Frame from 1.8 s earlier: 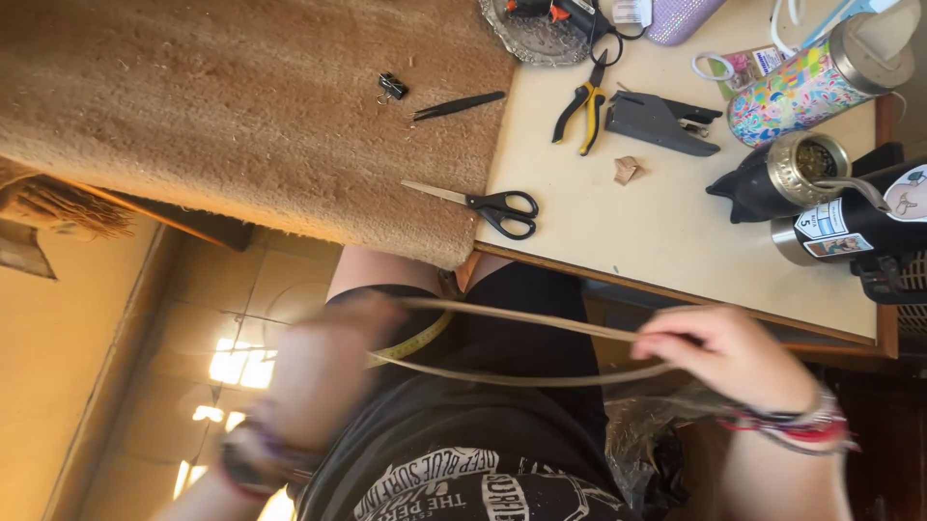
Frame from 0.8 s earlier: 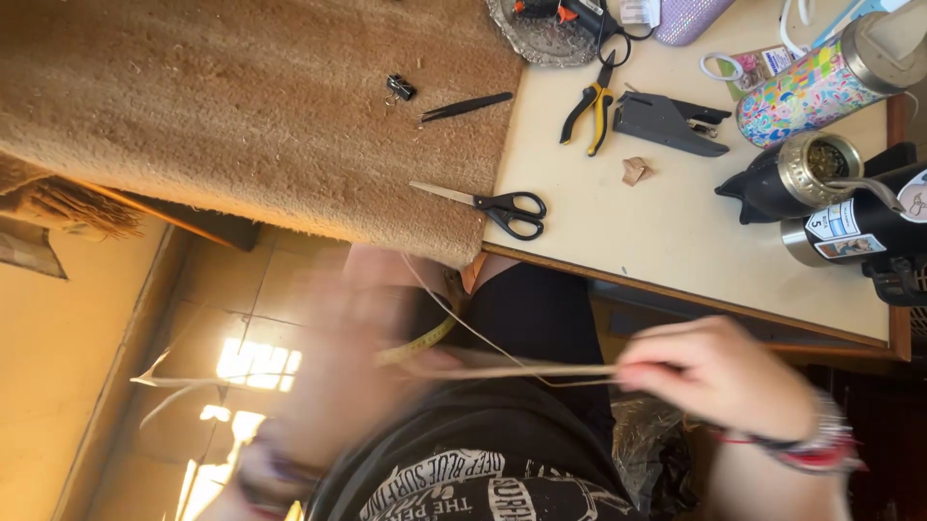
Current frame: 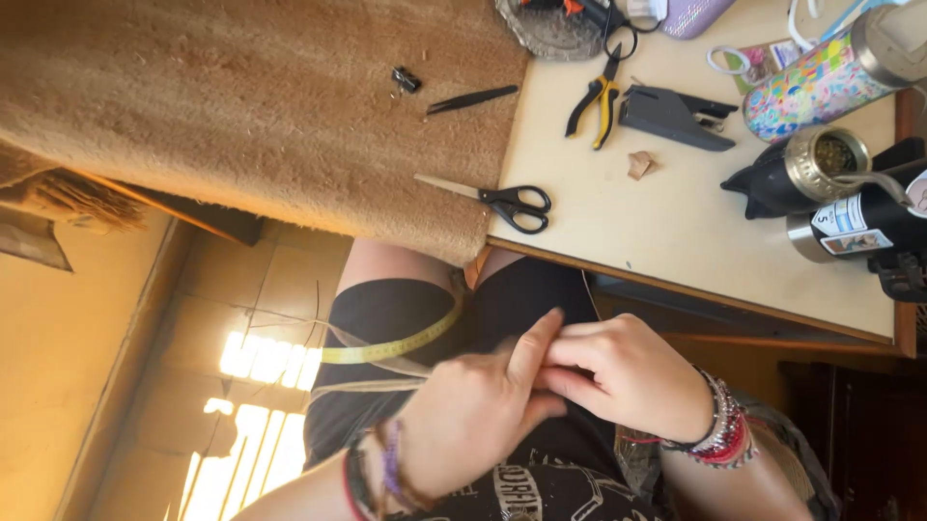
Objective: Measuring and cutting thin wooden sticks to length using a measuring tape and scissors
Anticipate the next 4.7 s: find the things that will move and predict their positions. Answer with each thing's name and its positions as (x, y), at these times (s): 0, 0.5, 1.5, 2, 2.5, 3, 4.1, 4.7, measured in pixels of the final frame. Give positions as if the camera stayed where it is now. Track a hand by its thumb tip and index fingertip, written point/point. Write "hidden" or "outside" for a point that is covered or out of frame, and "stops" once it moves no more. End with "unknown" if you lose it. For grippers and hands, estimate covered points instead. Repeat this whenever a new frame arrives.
black-handled scissors: (497, 198) (497, 198) (497, 198) (497, 198) (491, 198) (505, 336) (503, 339) (514, 315)
bundle of thin tan strands: (406, 373) (522, 319) (512, 339) (459, 332) (463, 291) (427, 293) (474, 313) (441, 289)
left hand: (565, 408)/(557, 313) (383, 347)/(347, 265) (437, 359)/(433, 355) (395, 372)/(355, 294) (448, 312)/(439, 329) (416, 310)/(413, 336) (474, 322)/(482, 356) (439, 299)/(457, 325)
right hand: (536, 378)/(552, 385) (635, 363)/(628, 363) (587, 355)/(579, 353) (557, 334)/(557, 340) (527, 224)/(516, 190) (545, 362)/(506, 337) (491, 386)/(486, 357) (502, 345)/(494, 323)

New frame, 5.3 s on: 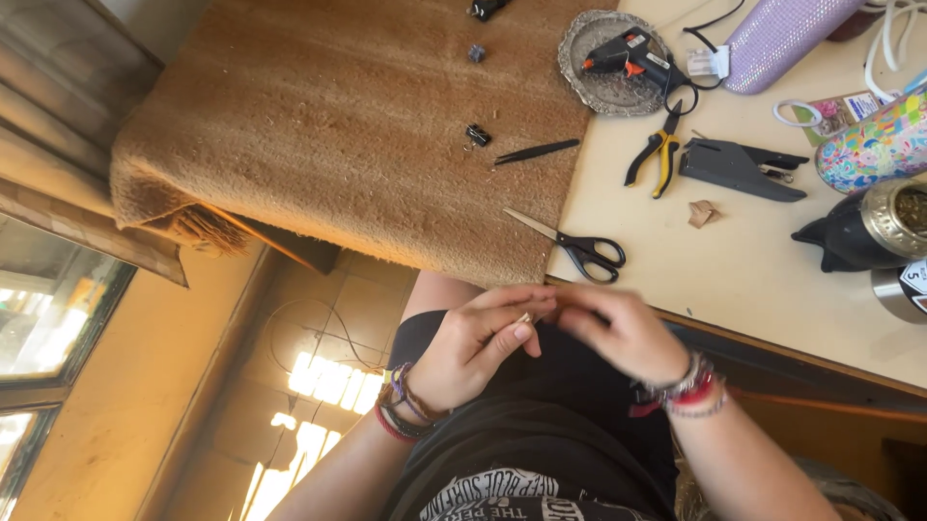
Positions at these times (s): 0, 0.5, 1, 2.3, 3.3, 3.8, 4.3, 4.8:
bundle of thin tan strands: (524, 318) (531, 304) (525, 299) (524, 309) (559, 370) (536, 311) (569, 373) (567, 336)
left hand: (533, 324)/(546, 350) (530, 304)/(563, 298) (519, 277)/(550, 296) (346, 290)/(336, 302) (528, 375)/(497, 278) (353, 293)/(348, 300) (600, 453)/(562, 375) (505, 334)/(488, 350)
right hand: (555, 311)/(539, 295) (545, 353)/(537, 368) (551, 338)/(505, 344) (734, 358)/(746, 388) (628, 380)/(646, 393) (752, 360)/(766, 387) (581, 373)/(609, 378) (643, 347)/(618, 342)

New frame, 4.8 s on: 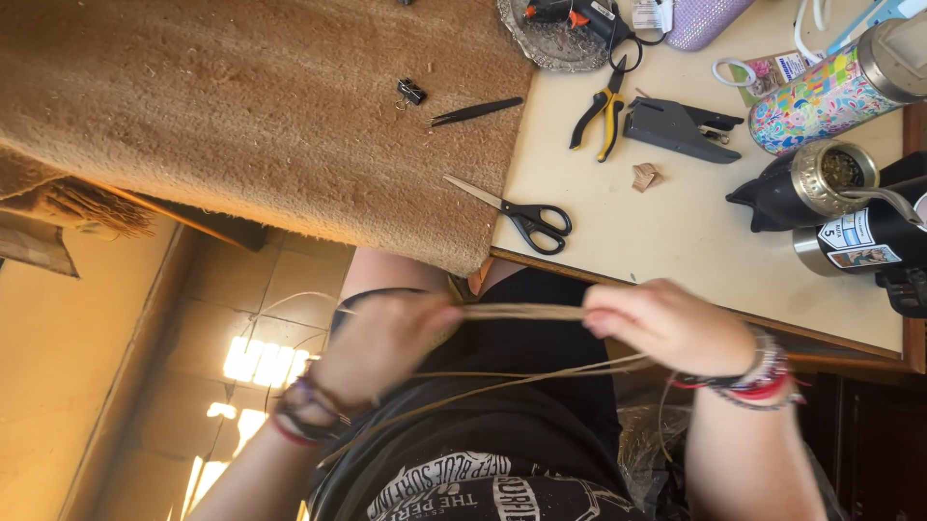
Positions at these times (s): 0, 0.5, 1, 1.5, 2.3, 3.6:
black-handled scissors: (517, 213) (517, 213) (517, 213) (517, 213) (517, 218) (507, 304)
bundle of thin tan strands: (521, 311) (501, 343) (480, 304) (490, 303) (447, 271) (464, 282)
left hand: (457, 314)/(440, 331) (536, 392)/(511, 278) (364, 331)/(344, 319) (397, 324)/(373, 328) (434, 290)/(428, 295) (465, 295)/(470, 330)
right hand: (597, 317)/(572, 313) (533, 344)/(550, 346) (611, 316)/(612, 315) (600, 310)/(603, 320) (547, 249)/(536, 205) (495, 349)/(500, 342)

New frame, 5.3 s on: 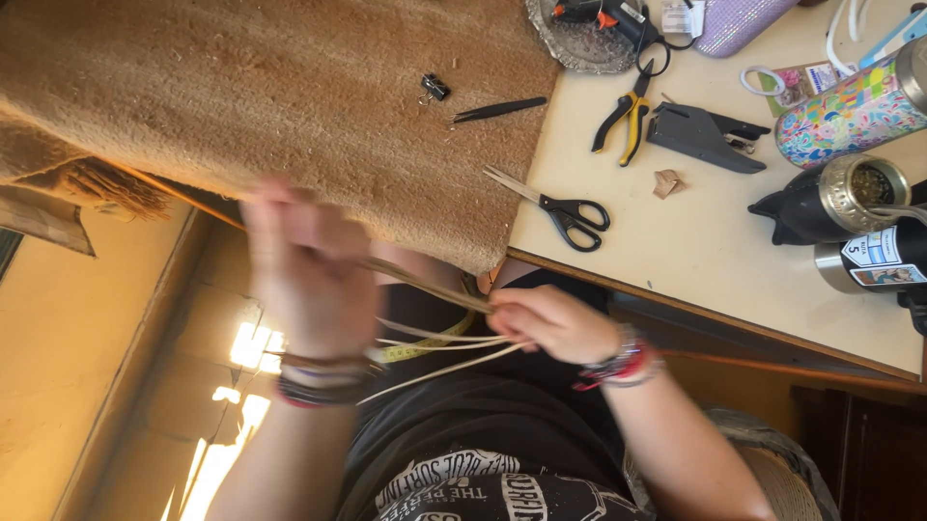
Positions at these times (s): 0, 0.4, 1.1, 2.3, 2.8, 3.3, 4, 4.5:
bundle of thin tan strands: (427, 285) (470, 276) (485, 313) (505, 303) (473, 270) (503, 276) (499, 265) (533, 335)
left hand: (255, 197)/(288, 203) (283, 262)/(295, 264) (442, 332)/(434, 327) (426, 352)/(407, 253) (282, 276)/(266, 282) (403, 302)/(419, 272) (362, 282)/(361, 275) (520, 347)/(503, 340)
right hand: (507, 308)/(477, 319) (598, 311)/(601, 324) (525, 319)/(552, 324) (596, 330)/(609, 332) (667, 320)/(686, 334) (602, 302)/(606, 301) (645, 301)/(629, 305) (563, 332)/(535, 323)

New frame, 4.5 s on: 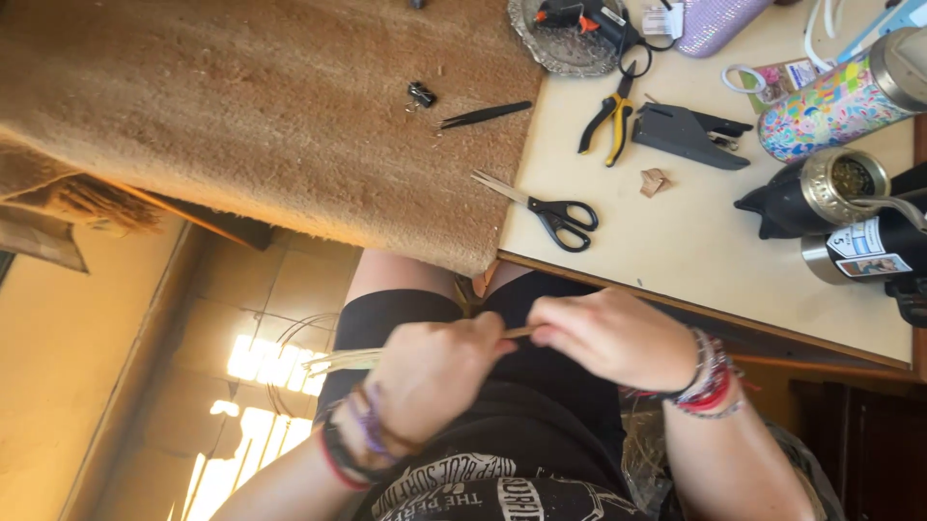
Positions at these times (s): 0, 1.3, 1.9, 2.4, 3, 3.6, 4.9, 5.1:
black-handled scissors: (542, 208) (528, 332) (518, 320) (534, 204) stops
bundle of thin tan strands: (517, 333) (425, 254) (484, 313) (452, 269) (408, 224) (437, 243) (525, 334) (487, 282)
left hand: (505, 346)/(488, 339) (418, 275)/(413, 295) (476, 325)/(473, 353) (452, 282)/(457, 318) (414, 228)/(445, 237) (438, 248)/(468, 262) (483, 344)/(478, 339) (326, 286)/(300, 296)
right hand: (547, 329)/(520, 320) (541, 376)/(523, 336) (516, 359)/(507, 354) (553, 253)/(552, 202) (479, 301)/(473, 319) (463, 313)/(463, 326) (571, 346)/(579, 352) (682, 323)/(653, 301)

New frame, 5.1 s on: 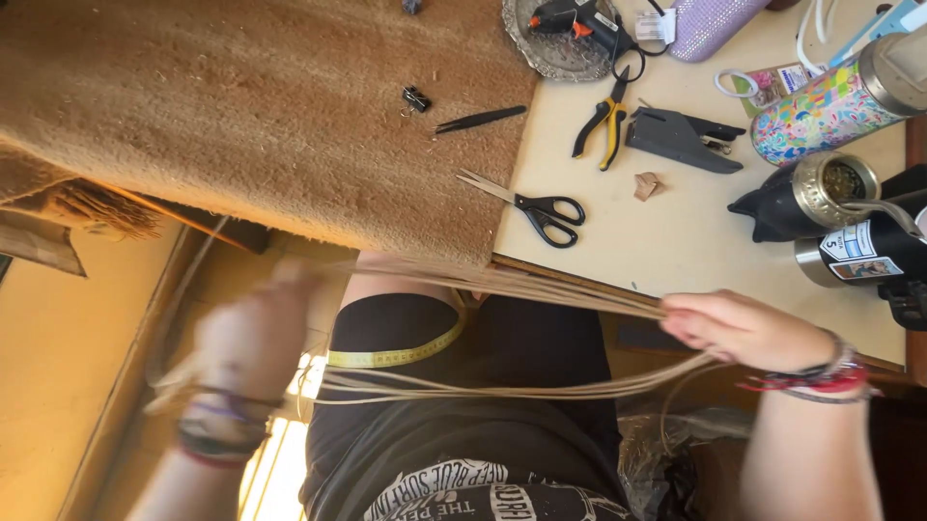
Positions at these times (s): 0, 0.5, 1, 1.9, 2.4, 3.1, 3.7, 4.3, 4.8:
bundle of thin tan strands: (485, 284) (531, 329) (483, 300) (410, 351) (505, 302) (504, 283) (509, 306) (506, 296) (448, 250)
left hand: (325, 287)/(299, 297) (511, 331)/(490, 302) (390, 344)/(372, 292) (555, 375)/(537, 293) (381, 309)/(370, 316) (399, 296)/(389, 299) (455, 321)/(463, 307) (507, 318)/(503, 275) (442, 269)/(439, 272)
right hand: (680, 324)/(651, 303) (560, 338)/(564, 346) (613, 329)/(633, 343) (538, 343)/(556, 354) (647, 316)/(675, 331) (608, 294)/(589, 294) (566, 318)/(545, 313) (529, 295)/(507, 286) (562, 231)/(554, 187)

